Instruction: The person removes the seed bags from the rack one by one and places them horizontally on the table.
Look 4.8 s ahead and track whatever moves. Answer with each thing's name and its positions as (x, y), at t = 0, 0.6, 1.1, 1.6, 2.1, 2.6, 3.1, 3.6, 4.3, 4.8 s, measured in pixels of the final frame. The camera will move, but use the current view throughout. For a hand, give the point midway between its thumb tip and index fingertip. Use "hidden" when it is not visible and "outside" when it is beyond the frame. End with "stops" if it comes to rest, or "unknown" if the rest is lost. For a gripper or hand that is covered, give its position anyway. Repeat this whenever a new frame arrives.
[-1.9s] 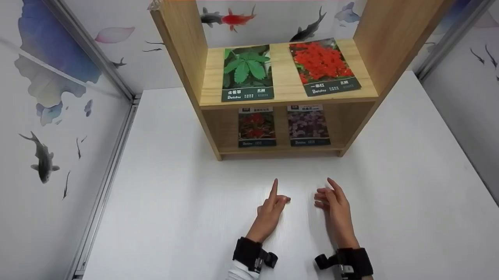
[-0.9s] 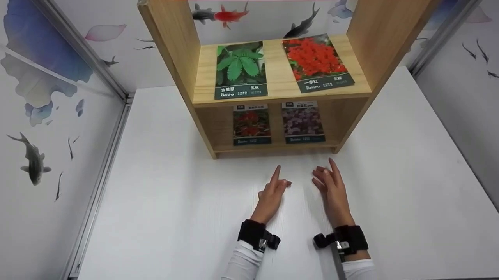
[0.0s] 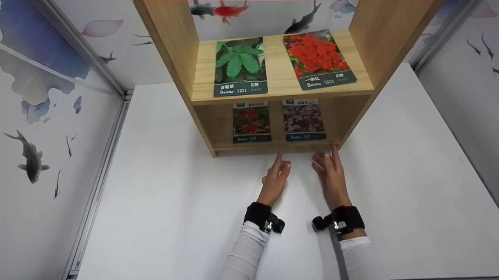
purple flower seed packet: (302, 120) (302, 120) (302, 120) (303, 120) (302, 121) (303, 125) (306, 133) (306, 141) (295, 152) (279, 158)
left hand: (288, 158) (289, 149) (290, 142) (291, 136) (290, 137) (289, 144) (290, 149) (290, 157) (277, 171) (261, 178)
right hand: (332, 151) (332, 143) (329, 133) (325, 130) (324, 133) (321, 143) (328, 148) (329, 156) (318, 169) (302, 174)

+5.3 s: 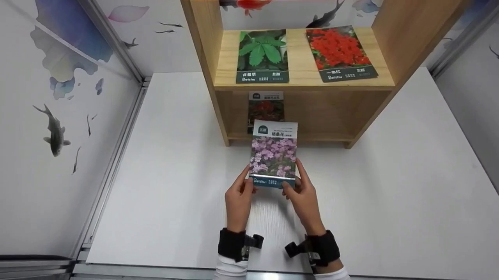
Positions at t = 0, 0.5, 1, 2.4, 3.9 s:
purple flower seed packet: (274, 154) (257, 159) (241, 162) (219, 170) (217, 171)
left hand: (255, 172) (240, 176) (225, 181) (205, 183) (205, 184)
right hand: (293, 171) (276, 175) (262, 178) (240, 183) (236, 186)

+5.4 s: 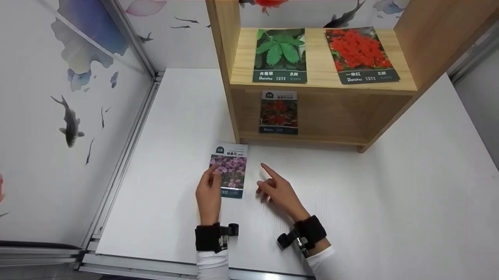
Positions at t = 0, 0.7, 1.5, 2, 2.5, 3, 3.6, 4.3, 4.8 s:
left hand: (223, 169) (247, 159) (254, 143) (257, 138) (259, 135) (260, 128) (263, 127) (264, 133) (264, 137)
right hand: (264, 173) (300, 156) (310, 145) (310, 137) (308, 136) (303, 132) (299, 127) (300, 132) (300, 137)

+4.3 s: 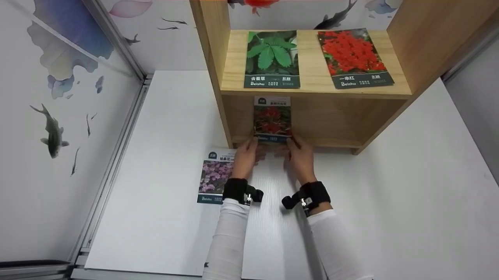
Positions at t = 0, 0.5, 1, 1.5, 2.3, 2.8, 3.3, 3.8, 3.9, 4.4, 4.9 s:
red balsam seed packet with white top: (272, 120) (273, 124) (273, 132) (275, 140) (277, 154) (277, 159) (272, 164) (269, 167) (269, 168) (269, 171) (269, 173)
left hand: (258, 137) (258, 141) (258, 148) (259, 157) (260, 174) (260, 180) (255, 185) (254, 186) (254, 186) (255, 188) (255, 192)
right hand: (294, 136) (294, 141) (295, 150) (298, 158) (300, 174) (301, 179) (295, 183) (292, 185) (291, 186) (290, 189) (290, 191)

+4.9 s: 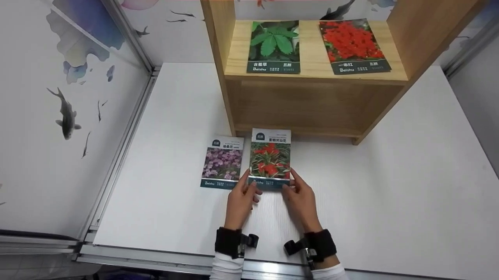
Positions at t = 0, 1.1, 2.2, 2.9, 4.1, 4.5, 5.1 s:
red balsam seed packet with white top: (270, 159) (270, 162) (268, 161) (268, 161) (296, 171) stops
left hand: (256, 176) (255, 178) (254, 178) (254, 178) (270, 154) (280, 135) (311, 102)
right hand: (290, 177) (287, 180) (285, 182) (285, 180) (329, 154) (368, 134) (398, 98)

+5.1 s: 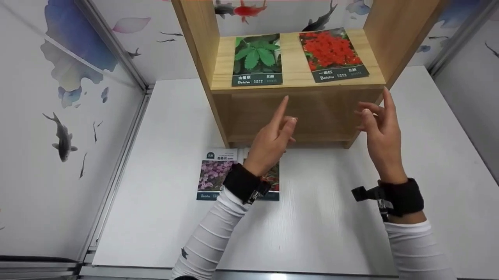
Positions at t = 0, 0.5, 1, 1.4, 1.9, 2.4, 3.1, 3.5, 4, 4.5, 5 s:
bright red salvia seed packet: (333, 54) (333, 54) (333, 54) (333, 54) (331, 54) (330, 54) (330, 62) (330, 66) (331, 71) (334, 75) (333, 87)
left hand: (293, 110) (310, 82) (306, 72) (304, 68) (310, 66) (308, 68) (307, 77) (305, 82) (305, 89) (308, 94) (309, 105)
right hand: (377, 101) (379, 80) (373, 71) (371, 68) (362, 68) (355, 69) (357, 77) (356, 81) (360, 86) (366, 93) (369, 108)

